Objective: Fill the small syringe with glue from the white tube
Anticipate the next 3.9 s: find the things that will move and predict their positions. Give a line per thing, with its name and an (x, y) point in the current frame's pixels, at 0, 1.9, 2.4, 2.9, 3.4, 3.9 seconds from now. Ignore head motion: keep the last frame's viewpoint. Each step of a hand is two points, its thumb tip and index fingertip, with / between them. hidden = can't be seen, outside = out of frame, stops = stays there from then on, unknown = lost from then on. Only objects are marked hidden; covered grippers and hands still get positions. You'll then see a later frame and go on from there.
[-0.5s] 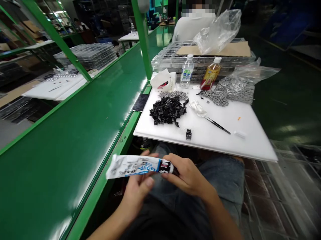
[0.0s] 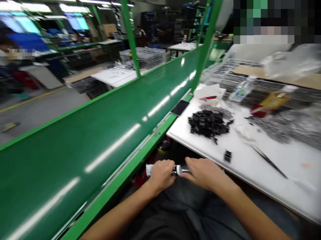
white glue tube: (161, 170) (154, 162) (164, 167) (163, 169) (170, 173) (170, 168)
white tube cap: (302, 183) outside (185, 161) (178, 164) (179, 167) (197, 168)
small clear syringe: (186, 171) hidden (198, 173) hidden hidden hidden
left hand: (177, 171)/(173, 167) (160, 159)/(157, 162) (173, 166)/(169, 166) (176, 170)/(171, 168) (176, 173)/(173, 171) (183, 173)/(185, 171)
right hand: (182, 171)/(189, 168) (309, 178)/(314, 175) (188, 162)/(185, 157) (182, 162)/(176, 160) (181, 167)/(179, 163) (192, 165)/(200, 165)

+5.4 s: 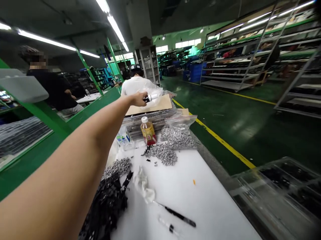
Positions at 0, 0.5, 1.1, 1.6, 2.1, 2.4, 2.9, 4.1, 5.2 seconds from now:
small clear syringe: (170, 227) (170, 227) (170, 227) outside outside outside hidden hidden hidden

